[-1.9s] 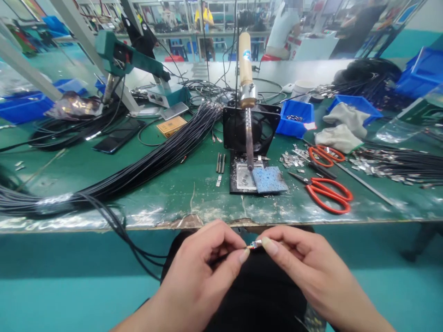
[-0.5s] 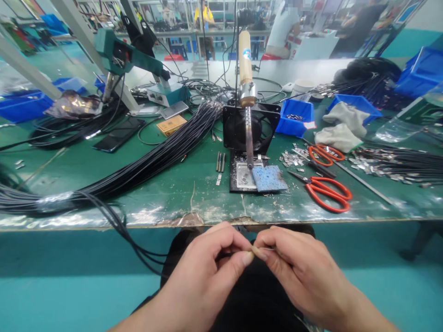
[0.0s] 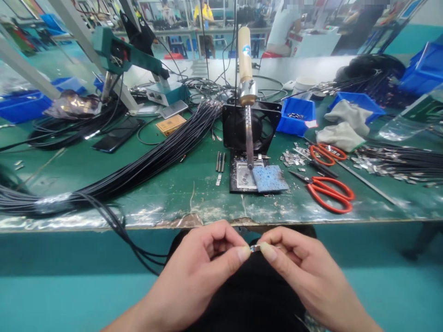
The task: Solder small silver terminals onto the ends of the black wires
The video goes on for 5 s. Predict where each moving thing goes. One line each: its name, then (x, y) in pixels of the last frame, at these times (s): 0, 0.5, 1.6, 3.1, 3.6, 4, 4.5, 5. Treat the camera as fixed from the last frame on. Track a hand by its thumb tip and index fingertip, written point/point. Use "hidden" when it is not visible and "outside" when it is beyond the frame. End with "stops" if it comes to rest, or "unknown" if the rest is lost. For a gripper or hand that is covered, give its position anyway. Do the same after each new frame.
thin wire with silver terminal: (254, 248) (254, 250) (256, 247) (257, 229) (255, 195) (251, 186) (250, 182) (249, 178)
left hand: (253, 245)/(248, 261) (254, 247)/(247, 261) (257, 245)/(251, 255) (256, 229)/(250, 245) (251, 194)/(247, 207) (247, 185)/(244, 195) (249, 182)/(247, 190) (249, 176)/(245, 185)
right hand: (261, 245)/(258, 255) (260, 249)/(259, 268) (260, 251)/(260, 263) unknown

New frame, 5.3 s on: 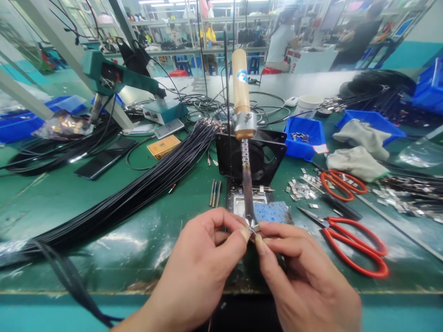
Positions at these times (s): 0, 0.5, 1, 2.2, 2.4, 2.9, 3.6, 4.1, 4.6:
thin wire with silver terminal: (253, 229) (254, 227) (255, 227) (255, 230) (256, 246) (265, 303) hidden hidden hidden
blue sponge: (271, 214) (271, 214) (271, 214) (271, 214) (271, 214) (271, 214) (267, 216) (246, 244) (244, 259)
thin solder wire: (254, 233) (255, 233) (255, 233) (256, 237) (261, 250) hidden hidden hidden hidden
left hand: (251, 227)/(249, 240) (253, 227)/(250, 240) (252, 226)/(249, 240) (253, 227)/(250, 243) (255, 244)/(249, 259) (261, 307)/(260, 319) (211, 312)/(222, 293) (233, 315)/(227, 237) outside/(229, 258)
right hand: (264, 247)/(261, 249) (263, 245)/(261, 249) (265, 241)/(261, 245) (264, 249)/(263, 251) (268, 264)/(269, 269) (294, 315)/(294, 322) (277, 210)/(287, 221) (260, 234)/(268, 251) (258, 251)/(267, 265)

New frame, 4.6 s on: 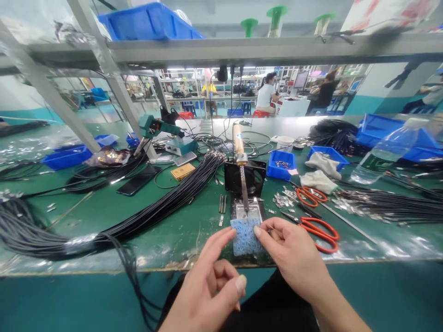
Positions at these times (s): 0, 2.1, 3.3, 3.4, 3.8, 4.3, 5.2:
thin wire with silver terminal: hidden hidden (267, 286) (267, 283) (264, 275) (257, 256) (256, 238)
blue sponge: (246, 236) (264, 221) stops
thin solder wire: hidden (282, 232) hidden hidden hidden hidden (263, 241)
right hand: (254, 226)/(261, 240) (293, 236)/(284, 235) (272, 277)/(273, 297) (272, 276)/(273, 296) (275, 270)/(272, 275) (270, 271)/(268, 275) (272, 249)/(272, 246)

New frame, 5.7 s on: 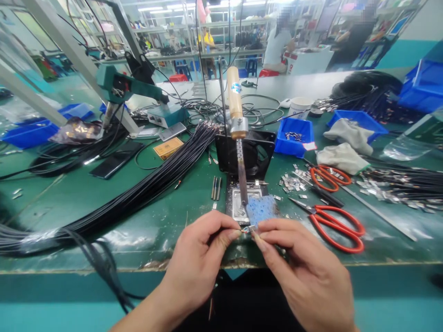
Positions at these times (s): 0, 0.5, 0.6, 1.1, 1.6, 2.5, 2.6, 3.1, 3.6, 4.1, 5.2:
thin wire with silver terminal: (246, 229) (245, 222) (245, 221) (244, 217) stops
thin solder wire: (252, 229) (250, 224) (250, 223) (249, 220) (249, 218) (248, 218) (252, 215) (250, 214) (249, 213) stops
left hand: (235, 229)/(241, 238) (237, 221)/(243, 229) (237, 220)/(243, 228) (237, 217)/(242, 226) (237, 215)/(242, 223) (236, 215)/(240, 223) (235, 217)/(239, 226) (238, 217)/(241, 225) (237, 214)/(241, 222) stops
right hand: (264, 243)/(261, 242) (261, 236)/(257, 235) (261, 235)/(257, 234) (259, 230)/(255, 229) (258, 227)/(253, 225) (260, 228)/(256, 228) (265, 225)/(263, 225) (251, 214)/(250, 232) (253, 212)/(249, 227) stops

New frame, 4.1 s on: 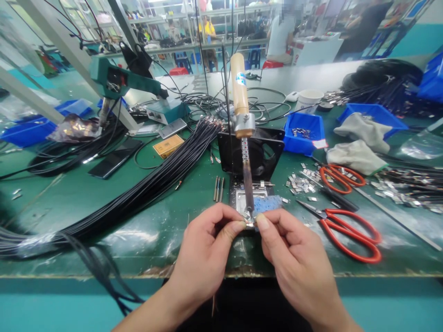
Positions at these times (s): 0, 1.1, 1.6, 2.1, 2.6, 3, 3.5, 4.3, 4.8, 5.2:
left hand: (243, 220)/(245, 228) (246, 220)/(244, 228) (246, 220)/(246, 228) (240, 226)/(250, 230) (247, 227)/(252, 233) (248, 227)/(254, 233) (248, 226)/(253, 232) (247, 226)/(251, 232) stops

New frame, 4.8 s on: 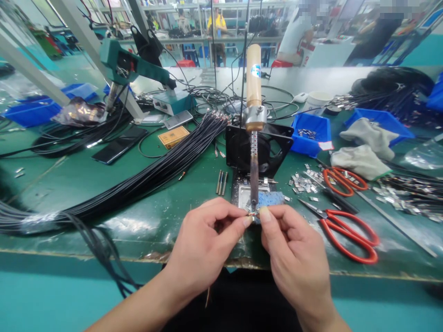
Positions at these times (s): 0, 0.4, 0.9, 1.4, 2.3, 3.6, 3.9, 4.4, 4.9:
right hand: (262, 214)/(257, 223) (261, 214)/(255, 219) (261, 213)/(256, 220) (262, 214)/(255, 220) (261, 215)/(254, 218) (262, 216)/(255, 222) (266, 222)/(262, 223) (278, 235)/(268, 213) (286, 234)/(282, 236)

